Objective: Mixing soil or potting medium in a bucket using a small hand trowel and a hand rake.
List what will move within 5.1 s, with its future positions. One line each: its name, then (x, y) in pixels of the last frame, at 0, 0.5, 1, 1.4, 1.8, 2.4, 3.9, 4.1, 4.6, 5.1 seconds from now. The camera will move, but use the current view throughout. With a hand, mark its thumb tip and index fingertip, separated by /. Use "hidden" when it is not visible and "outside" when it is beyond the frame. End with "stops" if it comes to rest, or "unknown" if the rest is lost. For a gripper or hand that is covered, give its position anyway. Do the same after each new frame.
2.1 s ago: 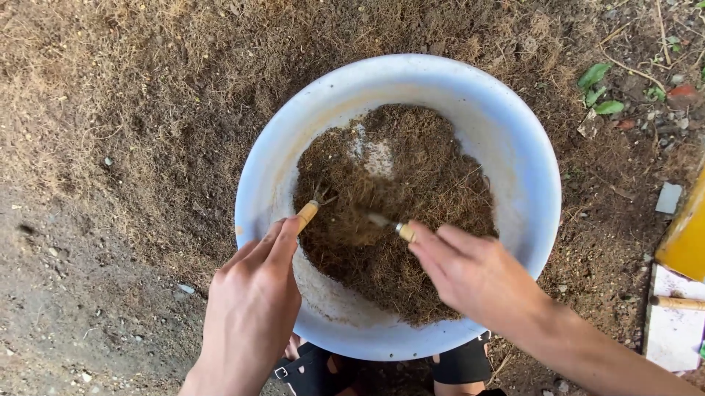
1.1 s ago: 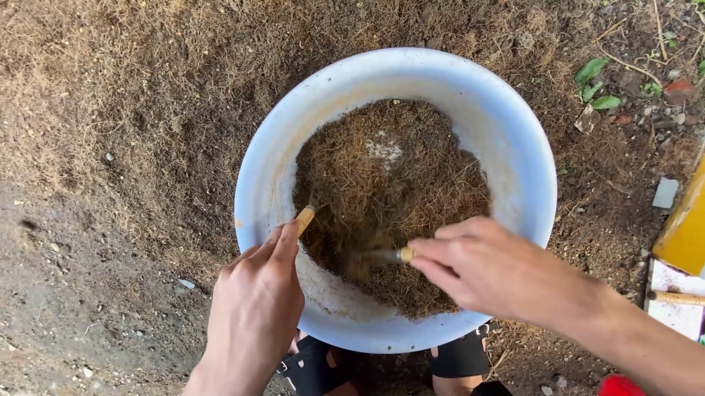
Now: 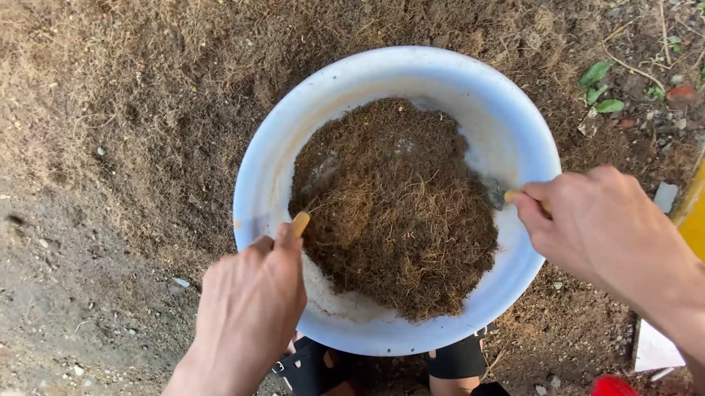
small hand rake with wooden handle: (300, 222) (338, 234) (308, 242) (336, 243) (328, 250) (298, 243) (319, 248) (328, 250) (320, 255) (315, 249)
small trowel with wooden handle: (509, 197) (451, 208) (505, 230) (469, 245) (453, 249) (430, 222) (458, 209) (449, 224) (462, 207) (426, 225)
left hand: (282, 249)/(290, 213) (330, 237)/(330, 264) (306, 249)/(289, 276) (327, 248)/(320, 274) (313, 257)/(305, 290) (275, 263)/(273, 288) (319, 250)/(304, 278) (327, 251)/(327, 273) (301, 261)/(291, 288) (306, 283)/(296, 237)
right hand: (525, 202)/(527, 210) (468, 213)/(455, 230) (522, 248)/(545, 275) (483, 250)/(486, 279) (471, 255)/(454, 261) (459, 245)/(428, 218) (481, 227)/(497, 263) (467, 230)/(453, 234) (483, 219)/(468, 205) (444, 239)/(430, 221)

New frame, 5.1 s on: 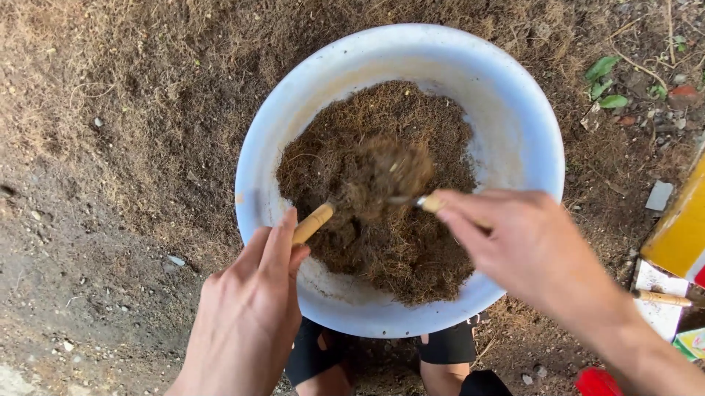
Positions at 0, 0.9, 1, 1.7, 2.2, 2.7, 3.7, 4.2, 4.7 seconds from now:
small hand rake with wooden handle: (315, 221) (346, 241) (352, 255) (328, 236) (349, 248) (303, 220) (324, 228) (335, 238) (318, 211)
small trowel with wooden handle: (426, 204) (465, 201) (462, 247) (450, 212) (432, 223) (467, 182) (461, 223) (427, 244) (450, 207)
left hand: (304, 254)/(297, 208) (334, 265)/(321, 253) (341, 271)/(329, 275) (319, 255)/(303, 250) (347, 264)/(329, 271) (306, 230)/(287, 247) (329, 229)/(311, 267) (336, 240)/(320, 284) (302, 227)/(300, 274)
right hand: (443, 217)/(430, 200) (477, 217)/(464, 205) (472, 259)/(462, 254) (463, 230)/(455, 230) (439, 239)/(464, 273) (480, 187)/(502, 225) (476, 228)/(502, 268) (431, 248)/(476, 270) (479, 221)/(474, 245)

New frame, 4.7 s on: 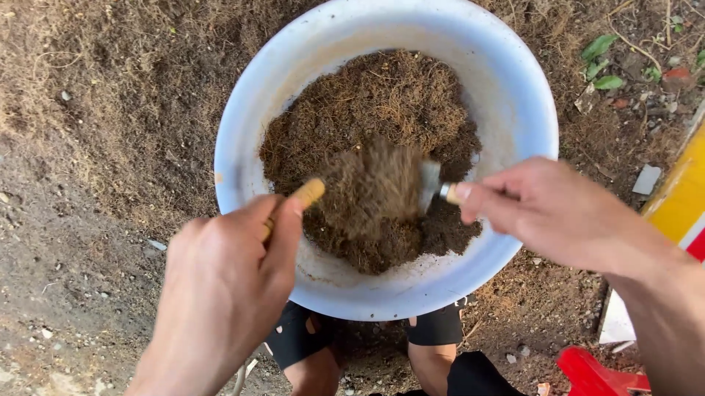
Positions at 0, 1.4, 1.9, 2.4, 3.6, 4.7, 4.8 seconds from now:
small hand rake with wooden handle: (308, 194) (311, 215) (284, 181) (288, 193) (281, 198) (296, 217) (300, 217)
small trowel with wooden handle: (446, 191) (406, 237) (461, 151) (413, 108) (478, 133) (479, 189) (496, 194)
left hand: (291, 210)/(290, 258) (309, 213)/(279, 262) (267, 194)/(227, 253) (275, 205)/(245, 267) (282, 202)/(253, 258) (297, 216)/(263, 261) (301, 217)/(269, 262)
right hand: (475, 205)/(469, 230) (411, 236)/(423, 263) (472, 163)/(466, 168) (430, 127)/(413, 136) (495, 139)/(518, 137) (501, 187)/(539, 235) (513, 186)/(567, 237)

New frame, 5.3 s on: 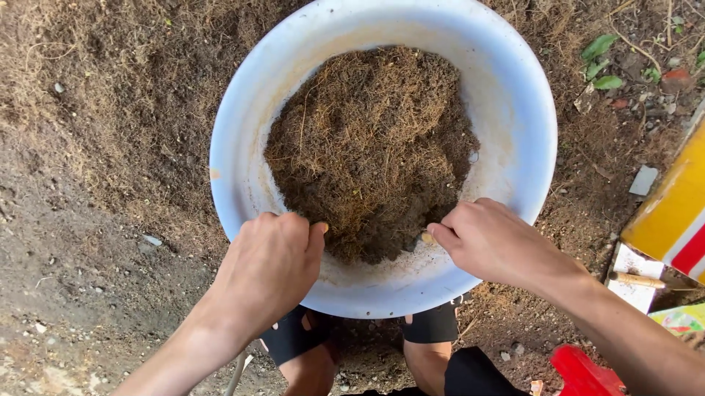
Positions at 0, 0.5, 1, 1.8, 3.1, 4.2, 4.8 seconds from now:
small hand rake with wooden handle: (321, 227) (286, 198) (273, 176) (312, 207) (303, 168) (314, 198) (307, 208)
small trowel with wooden handle: (427, 236) (465, 137) (495, 128) (435, 188) (450, 143) (471, 158) (441, 203)
left hand: (320, 225)/(291, 262) (277, 209)/(260, 267) (277, 180)/(257, 229) (304, 214)/(293, 257) (308, 165)/(298, 221) (299, 208)/(272, 274) (308, 206)/(293, 257)
right hand: (432, 235)/(456, 271) (491, 146)/(490, 136) (499, 134)/(516, 163) (450, 195)/(440, 194) (457, 153)/(458, 174) (504, 172)/(493, 166) (448, 206)/(484, 244)

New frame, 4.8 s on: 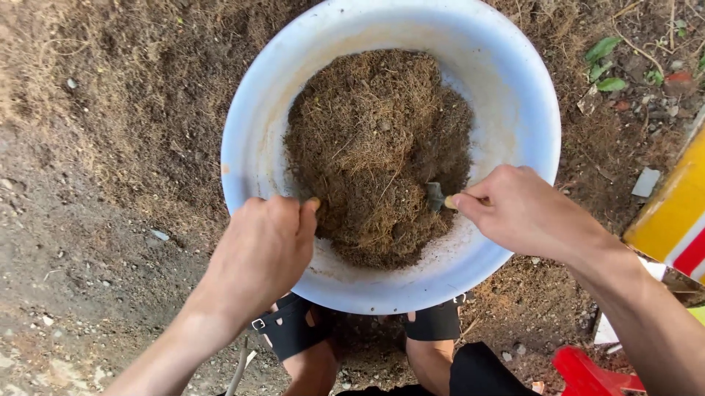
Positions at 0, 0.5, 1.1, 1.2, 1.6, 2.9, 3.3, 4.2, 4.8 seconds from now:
small hand rake with wooden handle: (314, 204) (321, 212) (317, 195) (316, 193) (318, 195) (321, 206) (318, 204) (320, 189) (307, 160)
small trowel with wooden handle: (445, 200) (445, 204) (483, 173) (493, 149) (424, 225) (444, 195) (425, 212) (411, 239) (408, 162)
left hand: (315, 202)/(299, 251) (320, 209)/(284, 261) (305, 204)/(270, 266) (308, 204)/(271, 266) (316, 202)/(286, 252) (314, 211)/(286, 266) (319, 217)/(289, 262) (324, 200)/(313, 189) (301, 183)/(280, 215)
right hand: (452, 203)/(487, 241) (457, 206)/(449, 222) (512, 182)/(497, 177) (524, 167)/(512, 154) (459, 244)/(430, 217) (480, 213)/(445, 185) (447, 230)/(422, 207) (419, 249)/(413, 242) (447, 164)/(440, 140)

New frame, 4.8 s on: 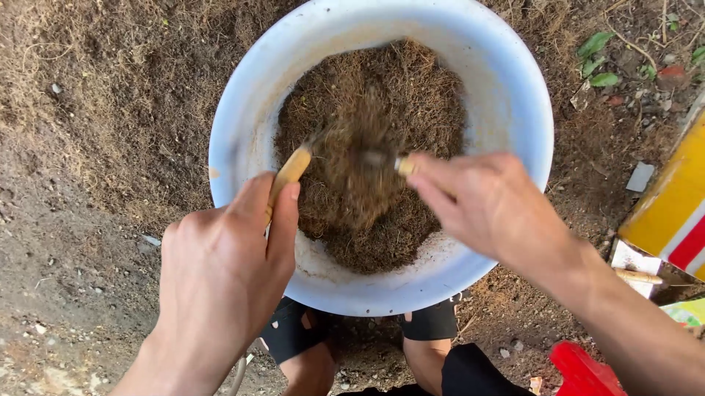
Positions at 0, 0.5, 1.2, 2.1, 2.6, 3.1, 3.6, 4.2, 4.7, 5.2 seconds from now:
small hand rake with wooden handle: (296, 165) (309, 184) (321, 194) (290, 168) (277, 184) stops
small trowel with wooden handle: (400, 165) (409, 217) (424, 256) (412, 255) (445, 157) (434, 203) (457, 223) (465, 130) (434, 201) (434, 194)
left hand: (290, 189)/(270, 222) (311, 198)/(292, 207) (317, 213)/(289, 246) (284, 189)/(262, 221) (278, 196)/(248, 240) (286, 202)/(255, 243) (288, 197)/(255, 246) (290, 202)/(257, 237) (288, 199)/(257, 241) (282, 201)/(249, 239)
right hand: (439, 167)/(432, 142) (414, 228)/(394, 225) (432, 264)/(422, 267) (419, 266)/(409, 269) (452, 168)/(460, 178) (448, 218)/(436, 212) (466, 229)/(456, 220) (484, 134)/(494, 183) (450, 209)/(446, 215) (451, 209)/(457, 214)

